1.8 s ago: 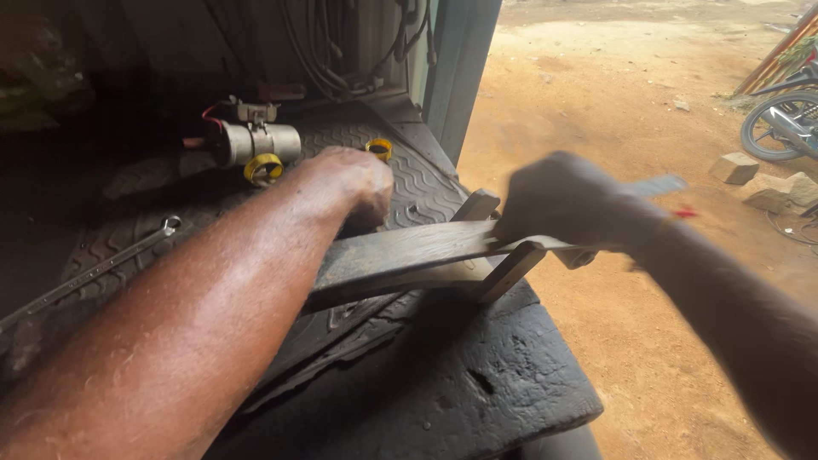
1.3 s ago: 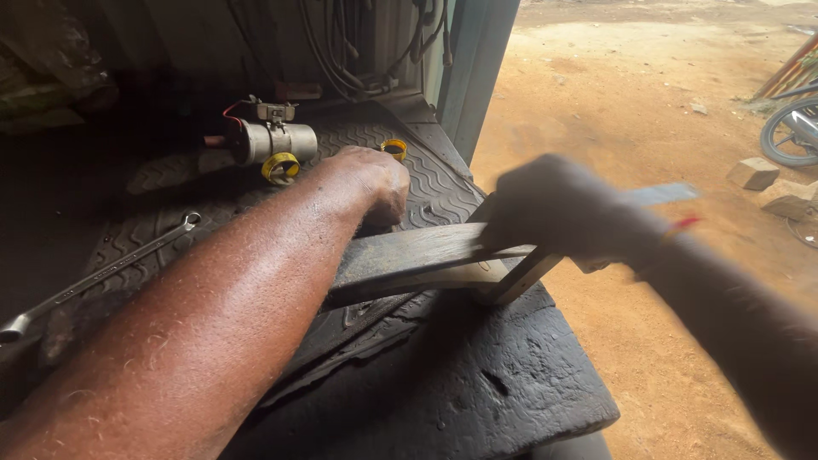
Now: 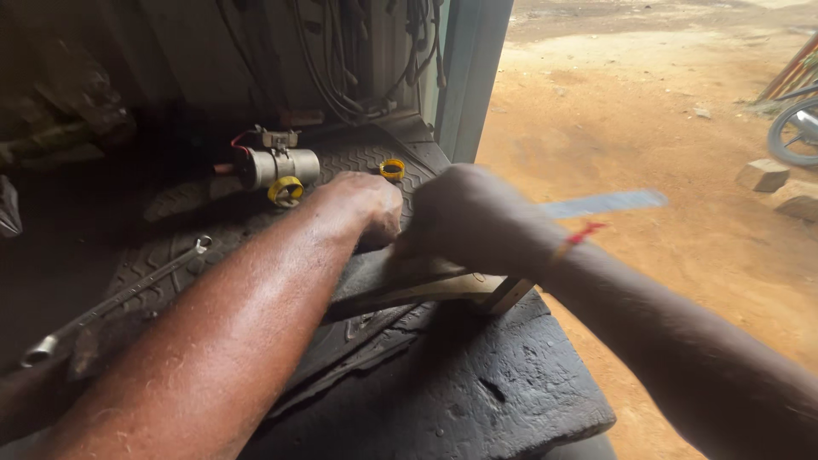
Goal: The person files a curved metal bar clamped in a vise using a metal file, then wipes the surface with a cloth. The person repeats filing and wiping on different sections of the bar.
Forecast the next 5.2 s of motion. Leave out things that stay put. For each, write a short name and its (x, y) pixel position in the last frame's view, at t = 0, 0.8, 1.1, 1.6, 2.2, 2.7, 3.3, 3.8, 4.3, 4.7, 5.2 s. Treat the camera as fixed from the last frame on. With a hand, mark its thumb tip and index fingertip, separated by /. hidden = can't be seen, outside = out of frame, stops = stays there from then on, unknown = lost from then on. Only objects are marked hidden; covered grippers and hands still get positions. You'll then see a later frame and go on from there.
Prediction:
flat metal hacksaw blade: (556, 210) (660, 299) (552, 348) (552, 370) (564, 357) (562, 358) (570, 359) (567, 362) (563, 370) (562, 370) (554, 372)
dirty brown cloth rag: hidden hidden hidden (461, 183) (592, 285) (570, 257) (574, 259) (483, 277) (338, 296) (477, 268) (311, 276)
right hand: (414, 245)/(413, 236) (498, 259)/(522, 262) (413, 439)/(412, 350) (398, 400)/(434, 304) (412, 392)/(424, 313) (407, 390)/(439, 304) (413, 397)/(441, 287) (408, 401)/(432, 316) (398, 402)/(439, 301) (398, 401)/(423, 308) (386, 397)/(423, 292)

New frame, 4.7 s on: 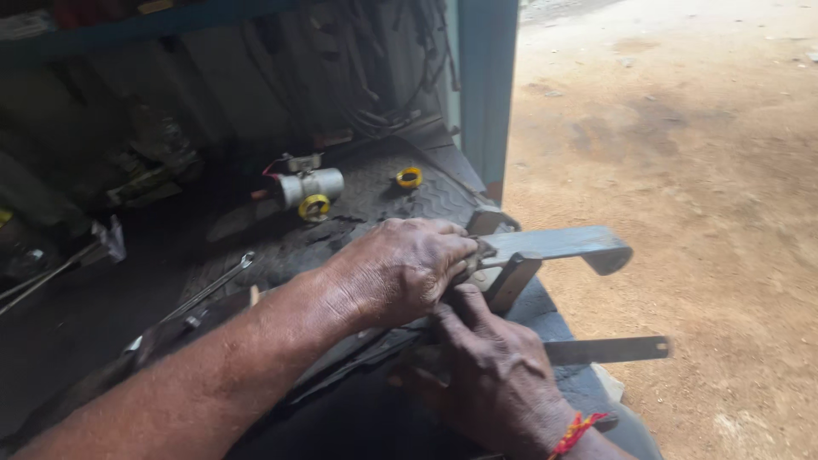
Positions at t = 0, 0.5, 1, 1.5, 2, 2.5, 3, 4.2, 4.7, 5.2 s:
flat metal hacksaw blade: (560, 353) (558, 350) (578, 353) (576, 356) (561, 358) (571, 351) (550, 350) (427, 364) stops
dirty brown cloth rag: (473, 258) (316, 275) (305, 249) (302, 299) (343, 295) (479, 250) (300, 338) (276, 301) (476, 265) (610, 243)
left hand: (454, 268)/(467, 254) (305, 268)/(306, 271) (318, 231)/(309, 250) (287, 351)/(273, 302) (348, 320)/(335, 278) (472, 267)/(476, 266) (307, 389)/(295, 332) (254, 291)/(260, 268) (262, 280)/(261, 278) (257, 283)/(256, 281)
right hand: (400, 381)/(423, 298) (389, 378)/(419, 283) (394, 384)/(431, 299) (393, 389)/(428, 298) (383, 386)/(418, 295) (393, 385)/(419, 332) (379, 406)/(399, 322) (316, 343)/(287, 278) (496, 259)/(481, 268) (626, 245)/(601, 237)

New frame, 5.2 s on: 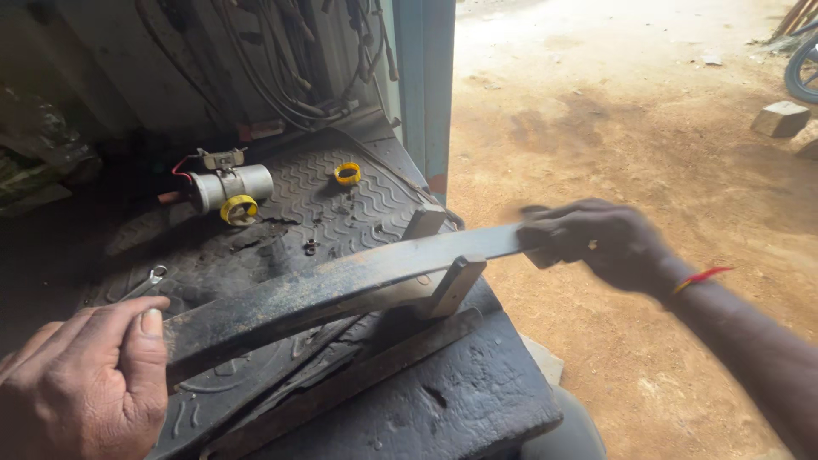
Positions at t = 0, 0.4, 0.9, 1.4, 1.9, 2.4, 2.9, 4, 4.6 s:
dirty brown cloth rag: (539, 239) (575, 172) (578, 247) (484, 227) (512, 225) (565, 248) (487, 219) (430, 238) (163, 321)
left hand: (147, 309)/(149, 306) (156, 309)/(160, 310) (153, 329)/(159, 321) (148, 325)/(153, 320) (143, 326)/(149, 324) (156, 322)/(161, 322) (154, 323)/(157, 328) (142, 310)/(137, 329) (62, 322)/(56, 264)
right hand: (554, 241)/(531, 233) (607, 182)/(582, 177) (577, 243)/(559, 245) (509, 262)/(493, 224) (530, 201)/(511, 219) (589, 232)/(561, 216) (521, 216)/(503, 213) (449, 240)/(417, 249) (182, 345)/(186, 330)

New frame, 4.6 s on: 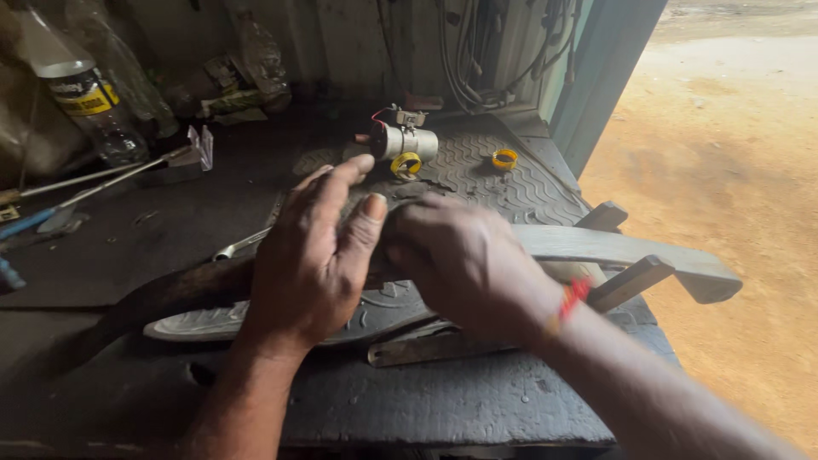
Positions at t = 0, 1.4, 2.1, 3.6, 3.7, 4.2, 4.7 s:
flat metal hacksaw blade: (454, 345) (454, 345) (454, 345) (498, 341) (498, 328) (498, 260) (474, 262)
dirty brown cloth rag: (394, 230) (403, 208) (417, 227) (248, 213) (257, 225) (278, 222) (286, 223)
left hand: (377, 199)/(363, 158) (389, 209)/(374, 190) (393, 211)/(378, 191) (228, 193)/(244, 181) (265, 224)/(271, 194) (328, 288)/(288, 188) (334, 284)/(294, 194)
right hand: (403, 253)/(405, 243) (391, 255)/(381, 235) (450, 279)/(408, 242) (463, 371)/(457, 346) (464, 371)/(466, 352) (494, 299)/(475, 261) (456, 288)/(453, 266)

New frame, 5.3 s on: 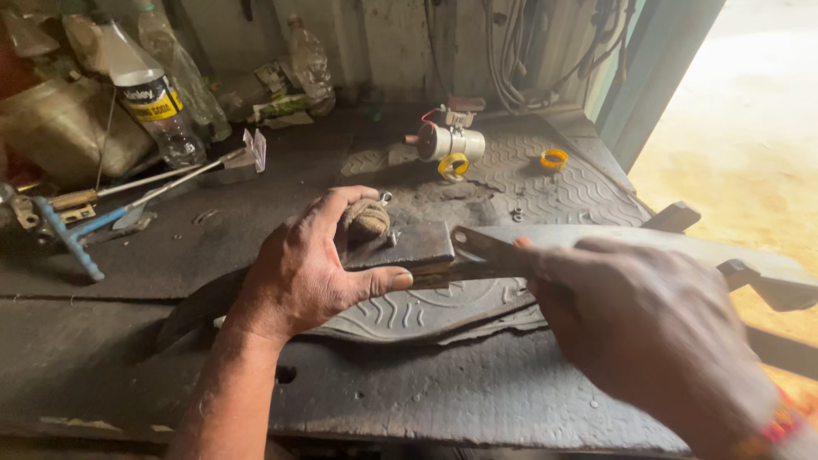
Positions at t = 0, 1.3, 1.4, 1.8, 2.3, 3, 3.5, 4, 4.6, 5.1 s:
flat metal hacksaw blade: (530, 259) (525, 253) (517, 241) (523, 243) (522, 264) (522, 273) (531, 365) (547, 364) hidden hidden
right hand: (538, 278)/(512, 249) (550, 281)/(534, 265) (542, 263)/(521, 248) (540, 266)/(536, 258) (549, 289)/(519, 253) (541, 292)/(528, 267) (567, 387)/(549, 340) (580, 369)/(573, 352) (570, 377)/(566, 363) (555, 373)/(539, 351)

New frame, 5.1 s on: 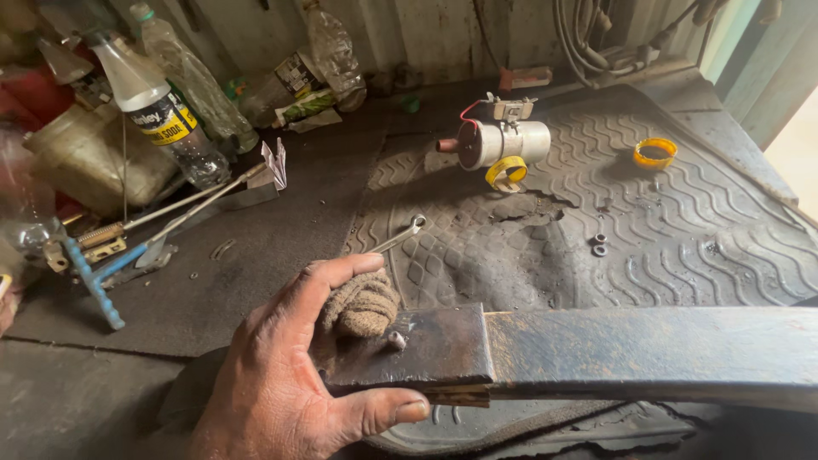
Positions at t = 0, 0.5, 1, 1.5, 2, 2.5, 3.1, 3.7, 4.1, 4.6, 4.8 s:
flat metal hacksaw blade: hidden outside outside (645, 352) outside outside outside outside outside outside outside
dirty brown cloth rag: (359, 305) (350, 305) (332, 311) (339, 313) (343, 311) (342, 310) (332, 313) (335, 316) stops
left hand: (418, 411)/(370, 259) (396, 404)/(363, 262) (377, 369)/(346, 264) (394, 378)/(361, 271) (402, 370)/(364, 267) (395, 366)/(360, 270) (390, 366)/(353, 269) (389, 377)/(356, 277) stops
right hand: (636, 454)/(614, 423) outside/(592, 438) outside/(785, 452) (692, 399)/(651, 331) (646, 383)/(633, 341) (631, 394)/(638, 366) (589, 350)/(605, 345) (567, 391)/(587, 382) (546, 404)/(563, 394) (525, 393)/(557, 389) (525, 394)/(545, 384)

